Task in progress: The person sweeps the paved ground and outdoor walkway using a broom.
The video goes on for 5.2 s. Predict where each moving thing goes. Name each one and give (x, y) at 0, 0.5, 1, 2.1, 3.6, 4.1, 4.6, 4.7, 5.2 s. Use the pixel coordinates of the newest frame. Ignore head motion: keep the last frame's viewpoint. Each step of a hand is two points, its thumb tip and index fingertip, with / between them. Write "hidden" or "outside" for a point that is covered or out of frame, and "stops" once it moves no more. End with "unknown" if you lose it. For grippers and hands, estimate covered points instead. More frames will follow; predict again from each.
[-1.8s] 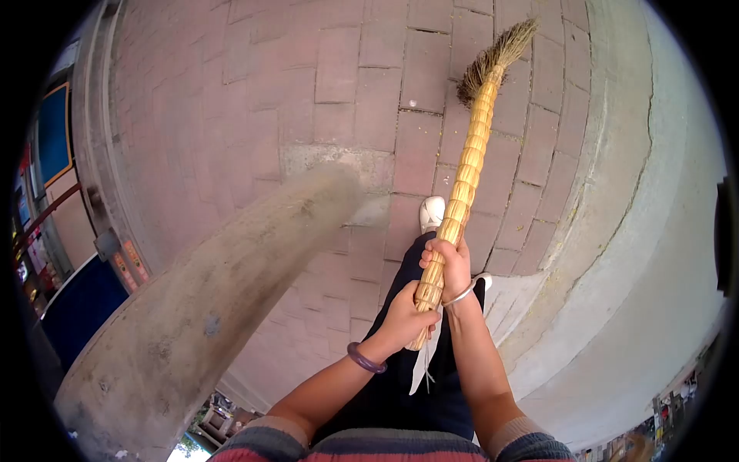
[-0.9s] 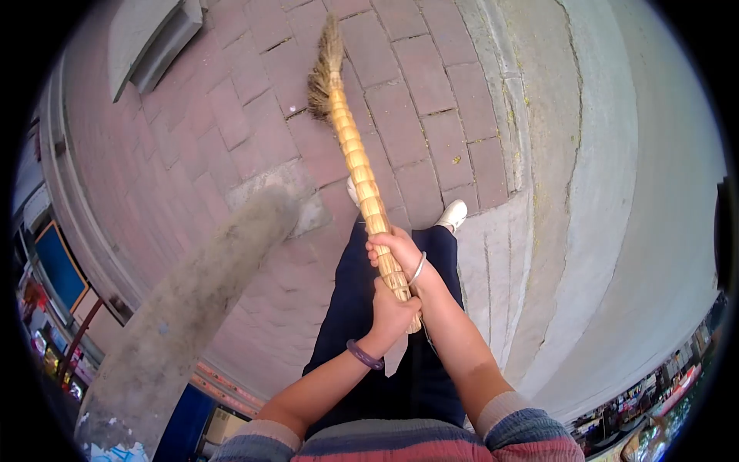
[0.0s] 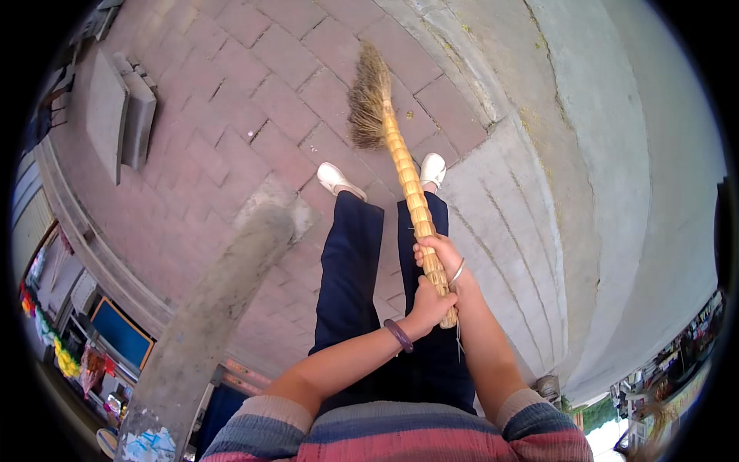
straw broom: (405, 173) (426, 103) (519, 117) (130, 210) outside outside (118, 39) (129, 9) (110, 25)
left hand: (450, 295)/(442, 284) (465, 212)/(447, 202) (479, 256)/(471, 232) (156, 220)/(156, 221) outside/(218, 6) (160, 1)/(168, 3) (122, 22)/(126, 21) (125, 5)/(130, 6) outside
right hand: (420, 239)/(419, 240) (436, 149)/(427, 149) (481, 177)/(481, 174) (162, 168)/(173, 166) outside outside (126, 40)/(131, 41) (134, 11)/(138, 12) (116, 21)/(120, 21)

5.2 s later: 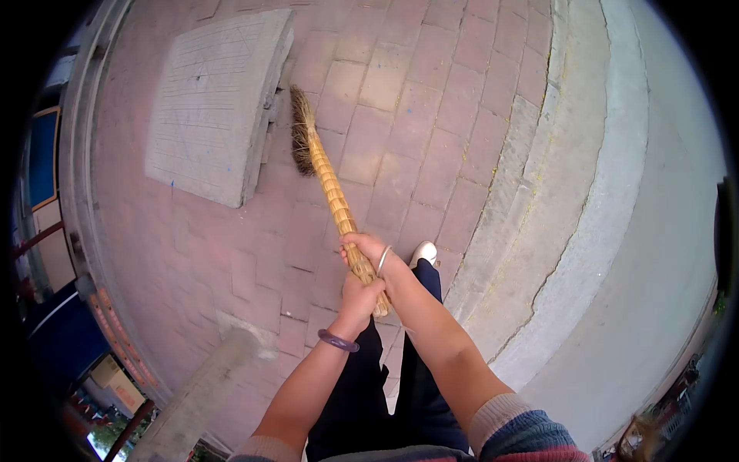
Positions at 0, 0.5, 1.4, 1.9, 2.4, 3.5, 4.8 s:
straw broom: (331, 191) (379, 113) (151, 113) outside outside (128, 10) (102, 105)
left hand: (386, 289)/(382, 278) (408, 280)/(395, 265) (217, 69)/(212, 87) outside outside unknown
right hand: (340, 239)/(341, 242) (375, 205)/(378, 205) (176, 124)/(184, 132) outside outside outside (107, 80)/(110, 78)

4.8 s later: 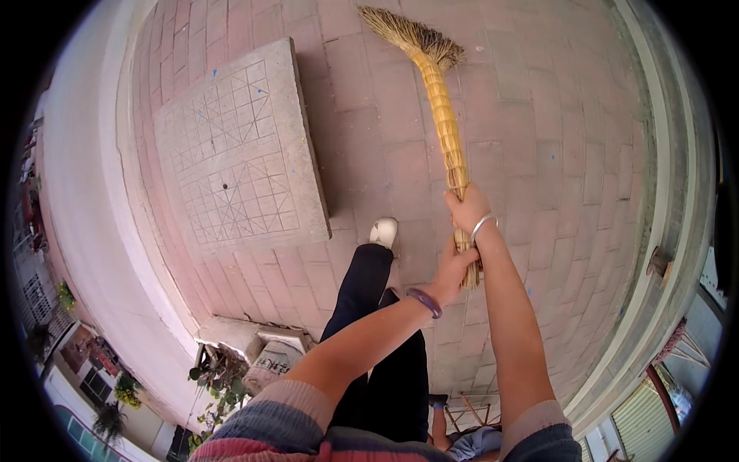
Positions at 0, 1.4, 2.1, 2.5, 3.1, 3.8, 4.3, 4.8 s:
straw broom: (445, 125) (458, 301) (390, 350) (378, 365) (290, 370) (224, 362) (216, 349) (198, 334)
left hand: (480, 250)/(477, 233) (476, 398)/(477, 388) (405, 416)/(409, 409) (402, 436)/(404, 428) (300, 419)/(300, 413) (251, 401)/(250, 395) (241, 394)/(245, 385) (189, 346)/(191, 340)
right hand: (445, 192)/(457, 193) (460, 360)/(467, 358) (393, 380)/(398, 381) (388, 404)/(394, 403) (293, 389)/(296, 392) (238, 378)/(242, 380) (233, 375)/(236, 373) (206, 338)/(208, 337)

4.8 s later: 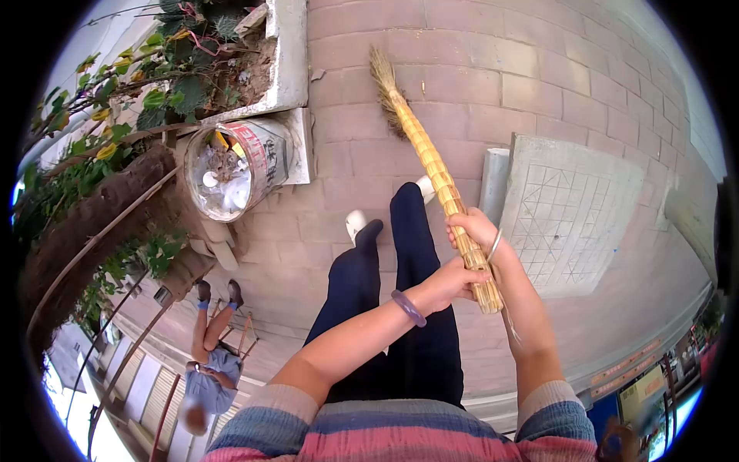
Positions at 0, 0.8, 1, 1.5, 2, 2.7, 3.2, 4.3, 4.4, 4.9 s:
straw broom: (431, 164) (322, 39) (320, 43) (308, 37) (329, 8) outside outside outside hidden hidden
left hand: (483, 275)/(487, 273) (396, 145)/(401, 141) (367, 128)/(363, 131) (395, 86)/(396, 93) (414, 25)/(422, 41) outside outside unknown
right hand: (443, 225)/(445, 232) (349, 99)/(352, 106) (333, 90)/(332, 97) (343, 76)/(346, 85) (360, 41)/(363, 50) outside outside outside outside outside

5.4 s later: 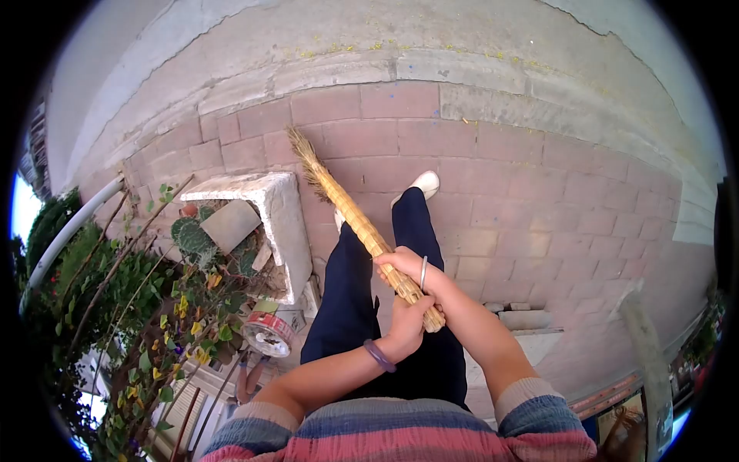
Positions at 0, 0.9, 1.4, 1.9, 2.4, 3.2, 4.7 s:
straw broom: (354, 219) (515, 196) (572, 149) (621, 149) (645, 157) (684, 178) (703, 231)
left hand: (436, 298)/(434, 291) (473, 232)/(467, 232) (506, 190)/(500, 184) (581, 201)/(575, 189) (643, 190)/(635, 179) (688, 200)/(684, 192) (700, 260)/(698, 259)
right hand: (378, 257)/(382, 263) (476, 192)/(472, 196) (522, 149)/(516, 152) (592, 151)/(585, 154) (632, 148)/(625, 149) (680, 169)/(677, 169) (701, 232)/(695, 230)

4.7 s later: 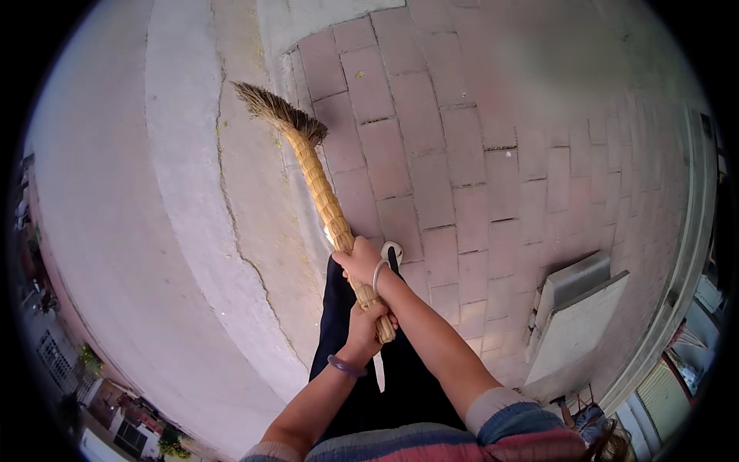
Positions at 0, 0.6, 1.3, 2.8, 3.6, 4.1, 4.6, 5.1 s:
straw broom: (322, 194) (247, 100) (237, 12) outside hidden hidden hidden hidden
left hand: (386, 309)/(387, 302) (279, 189)/(282, 184) (246, 56)/(251, 55) outside unknown
right hand: (334, 253)/(350, 251) (263, 154)/(271, 160) (241, 53)/(252, 57) outside outside unknown

